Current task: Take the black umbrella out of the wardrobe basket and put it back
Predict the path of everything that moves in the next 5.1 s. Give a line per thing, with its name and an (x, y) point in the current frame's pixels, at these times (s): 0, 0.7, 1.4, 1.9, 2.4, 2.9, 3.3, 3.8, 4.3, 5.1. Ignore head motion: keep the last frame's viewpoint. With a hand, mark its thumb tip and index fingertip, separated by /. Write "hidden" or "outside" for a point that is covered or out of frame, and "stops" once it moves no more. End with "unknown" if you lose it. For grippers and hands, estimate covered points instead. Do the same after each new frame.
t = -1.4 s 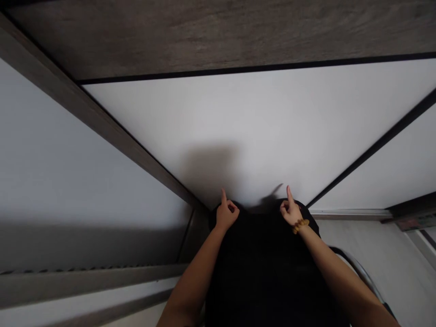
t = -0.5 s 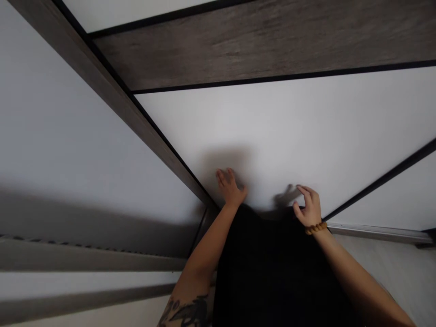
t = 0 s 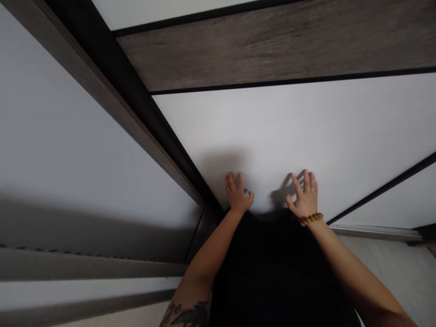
white sliding wardrobe door with wood stripe: (290, 125) (295, 126) (301, 130) (288, 136) (294, 136) (311, 137) (335, 141) (342, 151) (353, 163) (352, 168)
left hand: (248, 192)/(240, 173) (228, 186)/(208, 172) (239, 198)/(233, 179) (248, 206)/(245, 183) (257, 222)/(259, 201) (255, 240)/(259, 233) (255, 230)/(258, 226) (254, 228)/(257, 224) stops
right hand: (288, 194)/(292, 174) (307, 194)/(313, 175) (287, 202)/(292, 183) (264, 202)/(264, 185) (254, 193)/(250, 176) (266, 191)/(267, 177) (270, 206)/(277, 191) (276, 200)/(288, 192) (282, 199)/(298, 197) (281, 200)/(301, 197)

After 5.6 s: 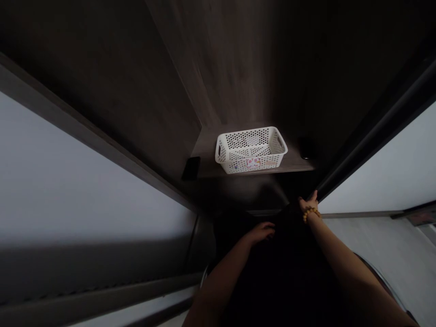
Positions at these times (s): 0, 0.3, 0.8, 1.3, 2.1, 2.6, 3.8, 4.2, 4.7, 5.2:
white perforated plastic basket: (251, 150) (251, 150) (251, 150) (251, 150) (247, 145) (245, 134) (242, 121) (242, 119) (240, 119) (243, 122)
black folded umbrella: hidden hidden (272, 251) (266, 195) (244, 118) stops
left hand: (274, 232)/(276, 227) (278, 242)/(278, 240) (268, 304)/(270, 266) (255, 205)/(258, 179) (242, 155)/(226, 137) (240, 140)/(226, 127) (235, 123)/(225, 113) (235, 121)/(226, 112) (239, 143)/(235, 132) (242, 154)/(236, 146)
right hand: (299, 196)/(316, 192) (292, 202)/(294, 200) (289, 237)/(287, 224) (284, 204)/(275, 184) (256, 155)/(267, 136) (250, 141)/(261, 130) (244, 122)/(254, 115) (243, 120)/(253, 113) (243, 120)/(253, 112) (243, 134)/(246, 116)

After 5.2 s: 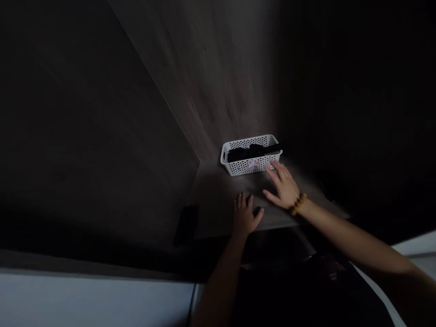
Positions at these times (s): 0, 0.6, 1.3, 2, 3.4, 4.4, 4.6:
white sliding wardrobe door with wood stripe: (421, 247) (421, 247) outside outside outside (361, 172) (353, 173)
left hand: (261, 210)/(252, 196) (274, 241)/(259, 220) outside/(300, 290) outside/(319, 304) (315, 324)/(285, 294) (332, 325)/(302, 290) (327, 321)/(294, 294)
right hand: (265, 190)/(266, 164) outside outside (366, 312)/(367, 278) outside/(430, 291) (413, 318)/(424, 279) (407, 309)/(419, 274)

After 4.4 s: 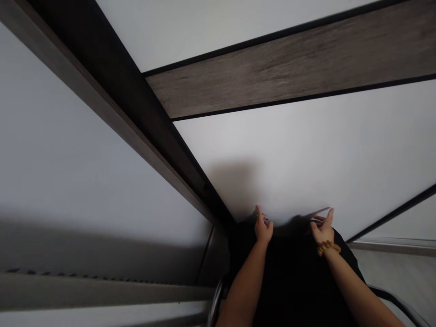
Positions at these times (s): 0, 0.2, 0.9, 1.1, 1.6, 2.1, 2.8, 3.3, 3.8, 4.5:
white sliding wardrobe door with wood stripe: (296, 141) (293, 141) (286, 140) (283, 140) (281, 138) (285, 136) (285, 136) (289, 138) (298, 139) (312, 142)
left hand: (269, 223)/(257, 206) (266, 220)/(251, 206) (278, 225)/(268, 206) (278, 224)/(266, 205) (276, 222)/(264, 205) (281, 237)/(264, 210) (252, 198)/(237, 184) (255, 196)/(238, 179) (236, 194)/(213, 187) (232, 195)/(225, 190)
right hand: (310, 221)/(331, 209) (312, 221)/(332, 209) (309, 225)/(316, 208) (307, 226)/(313, 208) (308, 226)/(311, 208) (310, 230)/(322, 205) (321, 206)/(324, 193) (313, 199)/(326, 178) (301, 205)/(302, 184) (281, 217)/(280, 200)

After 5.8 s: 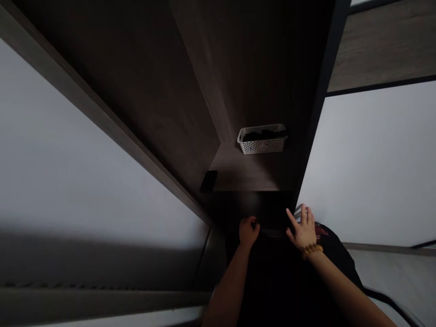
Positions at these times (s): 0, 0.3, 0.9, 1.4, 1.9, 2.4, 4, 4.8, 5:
white sliding wardrobe door with wood stripe: (378, 145) (384, 148) (394, 155) (397, 165) (397, 174) (427, 163) stops
white perforated plastic basket: (262, 140) (262, 140) (262, 140) (262, 140) (262, 140) (262, 140) (258, 141) (259, 159) (259, 163)
left hand: (255, 225)/(257, 220) (254, 224)/(255, 219) (252, 224)/(254, 219) (252, 223)/(254, 220) (252, 223)/(254, 219) (245, 182)/(244, 176) (244, 152)/(240, 152) (242, 174)/(237, 173) (242, 179)/(237, 177)
right hand: (290, 227)/(289, 208) (293, 225)/(296, 207) (300, 220)/(310, 207) (307, 217)/(319, 210) (310, 215)/(325, 211) (285, 183)/(290, 173) (272, 148)/(277, 147) (279, 171)/(283, 168) (281, 176)/(285, 171)

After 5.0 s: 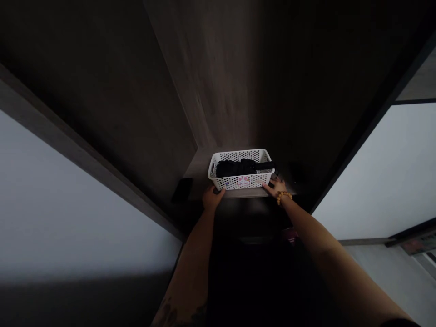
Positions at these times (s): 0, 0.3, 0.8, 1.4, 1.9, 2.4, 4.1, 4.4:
white sliding wardrobe door with wood stripe: (395, 165) (395, 165) (395, 165) (395, 165) (395, 165) (395, 165) (383, 156) (369, 154)
black folded umbrella: (243, 167) (243, 167) (243, 167) (235, 173) (227, 157) hidden hidden hidden
left hand: (223, 189)/(218, 187) (223, 192)/(218, 190) (223, 192)/(217, 189) (220, 194)/(215, 192) (218, 195)/(213, 193) (220, 210)/(219, 203) (309, 234)/(301, 202) (293, 233)/(289, 205)
right hand: (264, 184)/(266, 179) (265, 189)/(267, 183) (264, 194)/(268, 185) (249, 177)/(252, 167) (258, 181)/(263, 165) unknown

